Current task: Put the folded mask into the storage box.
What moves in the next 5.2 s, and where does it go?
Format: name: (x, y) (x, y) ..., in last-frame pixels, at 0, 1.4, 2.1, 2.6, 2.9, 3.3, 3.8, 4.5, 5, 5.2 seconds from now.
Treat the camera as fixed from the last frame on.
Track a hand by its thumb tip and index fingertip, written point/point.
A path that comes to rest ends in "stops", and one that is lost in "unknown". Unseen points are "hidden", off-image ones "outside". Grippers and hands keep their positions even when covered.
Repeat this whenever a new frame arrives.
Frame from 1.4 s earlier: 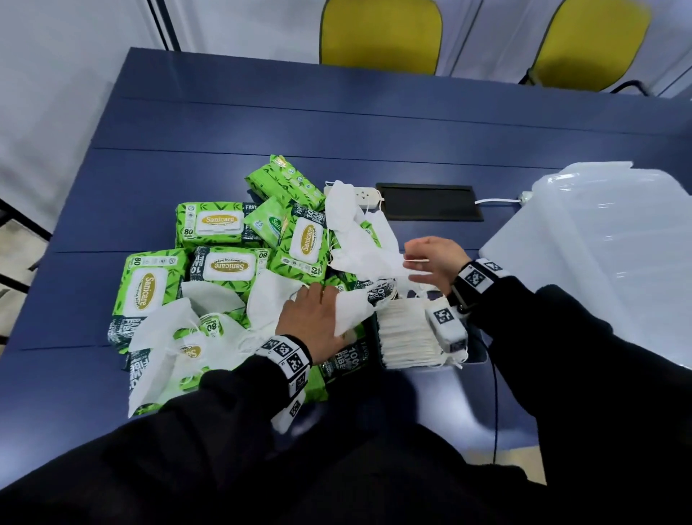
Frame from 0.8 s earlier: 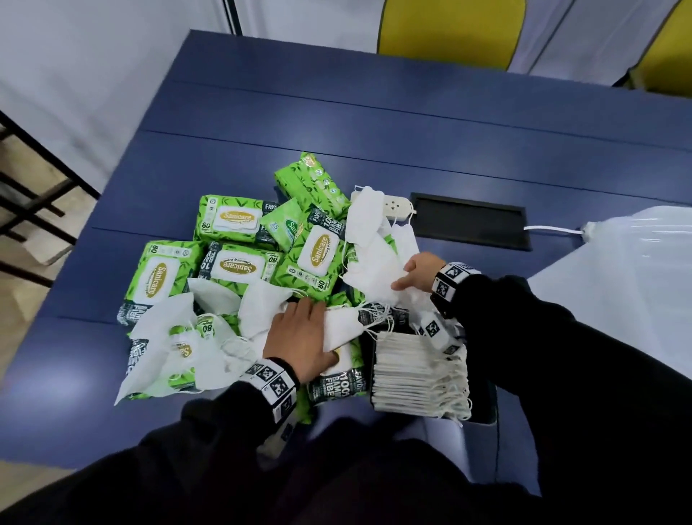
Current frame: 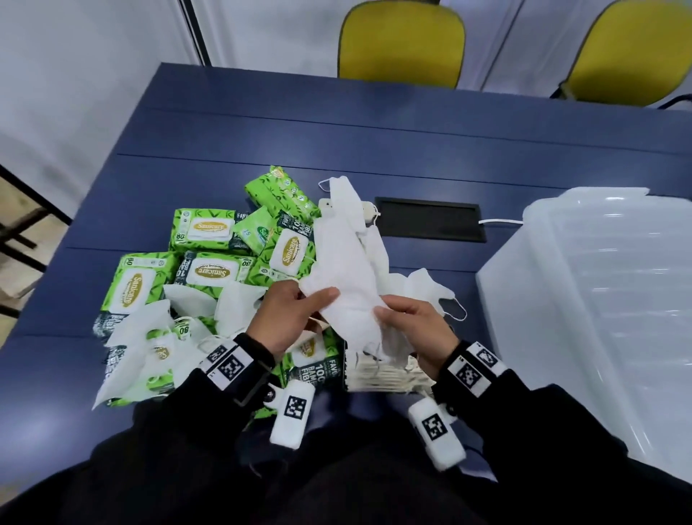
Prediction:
pair of white folded masks: (346, 284) (313, 332) (276, 284) (274, 286) (266, 295) (269, 301) (279, 305) (292, 325) (273, 340) (278, 317)
left hand: (333, 293)/(324, 306) (258, 308)/(279, 296) (230, 279)/(237, 270) (251, 289)/(249, 286) (235, 294)/(230, 279) (242, 300)/(236, 292) (214, 305)/(210, 301) (212, 301)/(212, 276) (267, 325)/(272, 321) (260, 304)/(272, 303)
right hand: (375, 311)/(367, 304) (335, 330)/(335, 320) (329, 295)/(335, 291) (294, 308)/(297, 297) (317, 290)/(307, 298) (308, 311)/(316, 309) (326, 318)/(338, 305) (340, 319)/(343, 313) (335, 294)/(332, 296) (290, 321)/(282, 317)

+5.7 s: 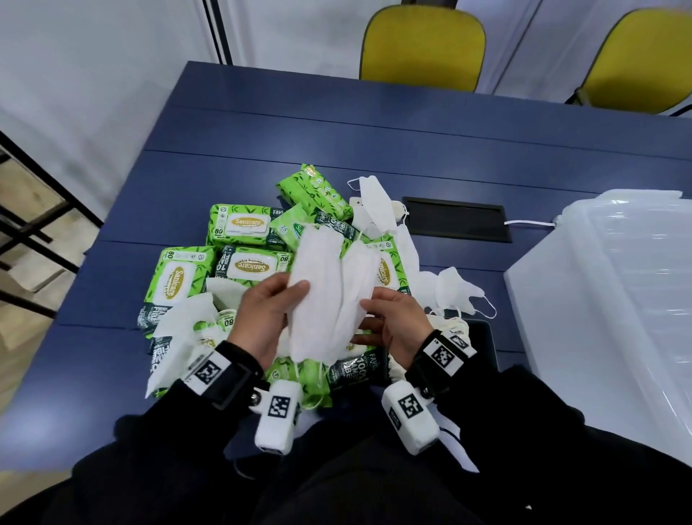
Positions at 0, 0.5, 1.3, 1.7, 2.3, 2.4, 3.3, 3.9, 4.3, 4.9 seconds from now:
pair of white folded masks: (328, 297) (333, 308) (322, 245) (347, 313) (333, 324) stops
white folded mask: (377, 203) (377, 203) (377, 203) (377, 203) (378, 200) (378, 200) (378, 253) (362, 268) (333, 278) (310, 272)
left hand: (306, 288)/(308, 283) (326, 297)/(327, 271) (311, 286)/(313, 258) (332, 343)/(334, 317) (334, 343)/(330, 319) (334, 343)/(331, 317) (372, 278)/(355, 243) (347, 285)/(348, 277) (319, 284)/(321, 279) (304, 272)/(273, 263)
right hand: (359, 305)/(355, 299) (354, 301)/(338, 305) (376, 222)/(360, 238) (419, 218)/(420, 222) (387, 222)/(392, 229) (387, 224)/(391, 229) (419, 238)/(407, 236) (397, 243)/(397, 238) (362, 263)/(388, 251) (356, 286)/(350, 282)

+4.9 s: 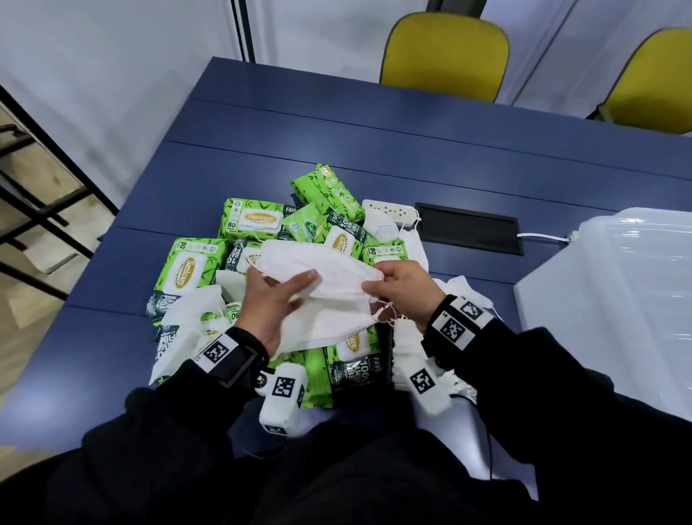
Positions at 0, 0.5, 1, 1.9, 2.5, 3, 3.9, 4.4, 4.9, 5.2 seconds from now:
white folded mask: (320, 271) (333, 271) (336, 307) (342, 317) (351, 324) (351, 324) (351, 324) (351, 324) hidden hidden
white folded mask: (415, 248) (415, 248) (415, 248) (415, 248) (415, 248) (427, 242) (453, 209) (383, 265) (334, 323) (330, 332)
left hand: (315, 271)/(284, 259) (269, 247)/(254, 263) (330, 303)/(329, 257) (335, 305)/(332, 296) (349, 345)/(350, 291) (351, 350)/(354, 294) (367, 336)/(354, 286) (343, 270)/(343, 268) (308, 309)/(310, 302) (303, 318)/(310, 307)
right hand: (365, 288)/(360, 284) (386, 274)/(380, 274) (373, 293)/(367, 294) (408, 296)/(410, 300) (430, 266)/(428, 263) (410, 263)/(418, 263) (439, 231)/(446, 221) (381, 262)/(380, 255) (412, 288)/(412, 290) (403, 299)/(403, 300)

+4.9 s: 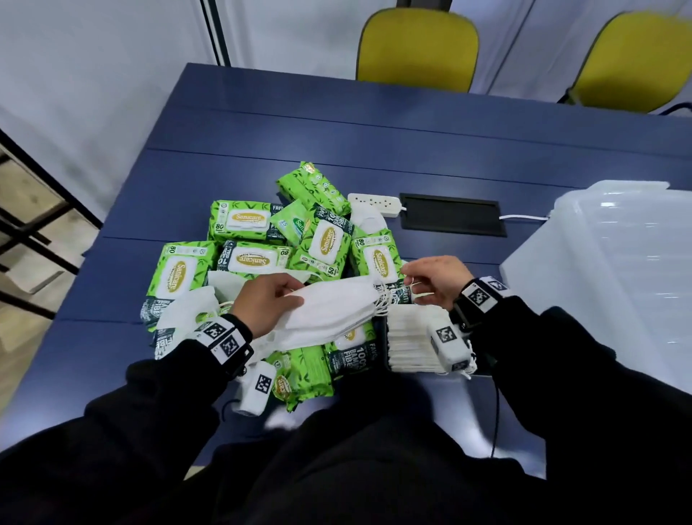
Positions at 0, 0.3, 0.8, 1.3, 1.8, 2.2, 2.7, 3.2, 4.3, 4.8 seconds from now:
white folded mask: (328, 303) (325, 314) (349, 304) hidden hidden hidden hidden hidden hidden hidden
stack of white folded masks: (328, 318) (326, 317) (347, 311) (351, 315) (351, 301) (350, 302) (363, 305) (360, 308) (365, 298) (364, 298)
left hand: (302, 301)/(303, 293) (298, 310)/(304, 299) (353, 341)/(341, 275) (361, 337)/(339, 298) (347, 328)/(337, 285) (366, 305)/(361, 265) (365, 344)/(363, 284) (366, 356)/(367, 320) (337, 365)/(336, 348) (352, 308)/(330, 284)
right hand: (401, 272)/(401, 274) (393, 284)/(394, 285) (364, 290)/(392, 298) (381, 301)/(394, 302) (385, 266)/(399, 273) (342, 271)/(339, 265) (370, 275)/(356, 276) (357, 262)/(360, 273) (370, 235)/(385, 246) (377, 242)/(377, 255)

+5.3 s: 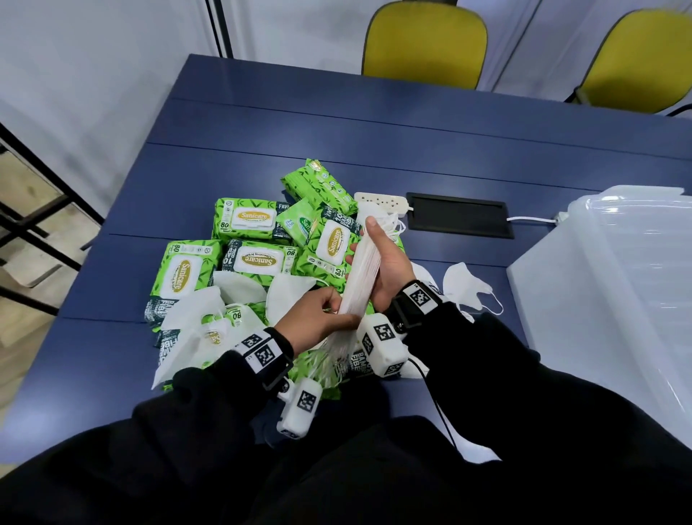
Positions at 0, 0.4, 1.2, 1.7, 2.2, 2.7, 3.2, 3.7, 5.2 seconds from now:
stack of white folded masks: (358, 287) (357, 295) (373, 304) (407, 316) (440, 307) (385, 268) (390, 254) (459, 337) (380, 286)
row of packed white masks: (414, 368) (414, 368) (414, 368) (414, 368) (414, 368) (414, 368) (414, 368) (414, 368) (414, 348)
left hand: (362, 320)/(331, 311) (367, 335)/(339, 310) (385, 311)/(357, 301) (417, 319)/(415, 310) (455, 322)/(445, 289) (405, 281)/(392, 265) (405, 259)/(391, 246) (460, 359)/(457, 305) (395, 302)/(379, 275)
right hand: (361, 220)/(354, 236) (357, 223)/(356, 248) (377, 263)/(377, 263) (414, 272)/(400, 269) (437, 294)/(428, 282) (450, 326)/(449, 329) (472, 299)/(464, 318) (484, 294)/(475, 294) (440, 393)/(428, 322)

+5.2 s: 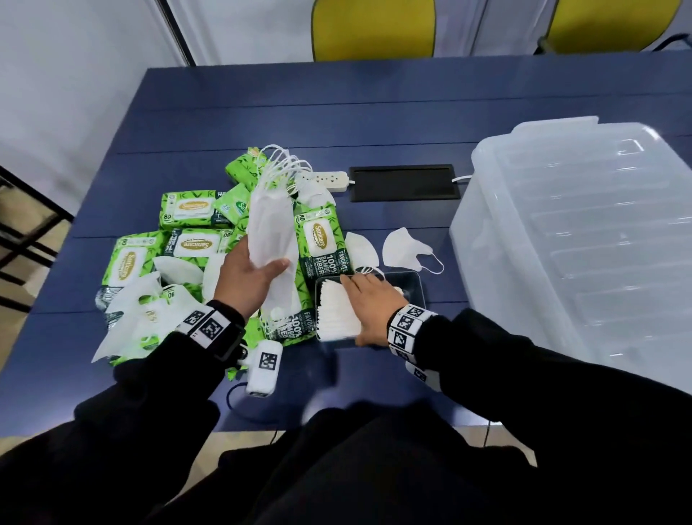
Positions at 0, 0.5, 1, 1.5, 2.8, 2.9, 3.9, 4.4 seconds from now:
stack of white folded masks: (274, 247) (310, 232) (379, 259) (377, 249) (384, 279) (384, 279) (370, 292) (368, 284)
row of packed white masks: (344, 311) (349, 320) (348, 323) (348, 326) (354, 327) (355, 328) (366, 323) (366, 323)
left hand: (288, 260)/(275, 238) (321, 241)/(317, 221) (372, 277)/(377, 249) (368, 266)/(366, 242) (364, 291)/(376, 267) (366, 294)/(376, 269) (345, 295)/(334, 293) (346, 291)/(336, 292)
right hand: (357, 348)/(348, 283) (361, 348)/(346, 290) (364, 348)/(347, 292) (362, 345)/(347, 291) (363, 350)/(354, 300) (364, 354)/(354, 303) (393, 294)/(392, 287) (396, 286)/(383, 268)

